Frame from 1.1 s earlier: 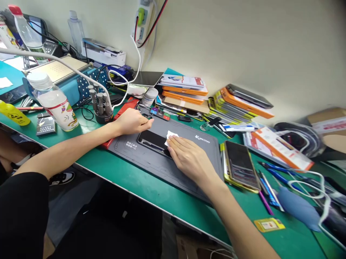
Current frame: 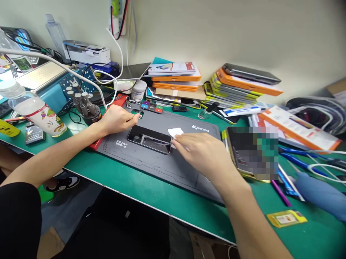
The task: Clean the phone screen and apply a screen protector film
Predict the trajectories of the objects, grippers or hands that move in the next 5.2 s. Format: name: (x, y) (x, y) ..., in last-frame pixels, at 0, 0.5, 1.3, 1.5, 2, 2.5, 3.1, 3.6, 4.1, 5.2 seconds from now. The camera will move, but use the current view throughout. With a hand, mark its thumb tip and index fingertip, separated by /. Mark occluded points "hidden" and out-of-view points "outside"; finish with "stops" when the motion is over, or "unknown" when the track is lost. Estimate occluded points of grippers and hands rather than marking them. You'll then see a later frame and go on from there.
white cleaning wipe: (176, 134) (182, 140) stops
clear screen protector: (150, 139) (150, 139) (151, 137) (151, 137) (150, 137) (151, 137) (151, 139) (151, 138) (150, 136) (151, 131)
left hand: (139, 116)/(123, 126) (138, 115)/(123, 125) (140, 143)/(145, 127) (140, 143)/(144, 128) (140, 143)/(145, 129) (140, 143)/(145, 130) (141, 144)/(144, 131) (140, 144)/(144, 131) (141, 141)/(146, 126) (141, 138)/(147, 121)
right hand: (174, 141)/(173, 143) (176, 137)/(171, 136) (164, 150)/(165, 134) (165, 149)/(165, 134) (169, 150)/(167, 139) (170, 150)/(164, 142) (170, 151)/(165, 146) (172, 149)/(167, 147) (170, 147)/(168, 130) (166, 151)/(179, 115)

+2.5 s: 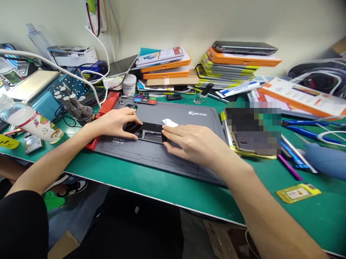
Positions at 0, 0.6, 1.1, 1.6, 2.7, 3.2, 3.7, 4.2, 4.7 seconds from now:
white cleaning wipe: (170, 124) (170, 124) (170, 124) (170, 124) (170, 124) (186, 128) (183, 122) stops
left hand: (136, 139)/(140, 125) (137, 140)/(139, 126) (136, 140)/(139, 126) (137, 136)/(140, 121) (137, 133)/(140, 115) (137, 132)/(142, 116) (137, 135)/(140, 117) (136, 140)/(141, 120) (135, 141)/(142, 120)
right hand: (166, 141)/(161, 134) (166, 142)/(162, 138) (167, 140)/(163, 139) (165, 138)/(161, 121) (163, 143)/(170, 104) (184, 123)/(175, 120) (161, 141)/(159, 115) (163, 142)/(161, 122) (162, 141)/(160, 123)

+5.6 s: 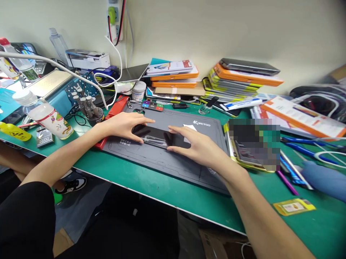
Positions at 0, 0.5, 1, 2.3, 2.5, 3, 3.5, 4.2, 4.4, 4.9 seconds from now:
clear screen protector: (153, 135) (154, 136) (151, 137) (152, 136) (152, 136) (152, 136) (151, 137) (146, 138) (147, 138) (148, 135)
left hand: (143, 143)/(153, 122) (142, 143)/(152, 122) (136, 141)/(149, 123) (135, 141)/(147, 116) (135, 141)/(147, 116) (137, 141)/(148, 119) (136, 142)/(145, 118) (133, 143)/(143, 120) (133, 143)/(143, 120) (133, 140)/(143, 119)

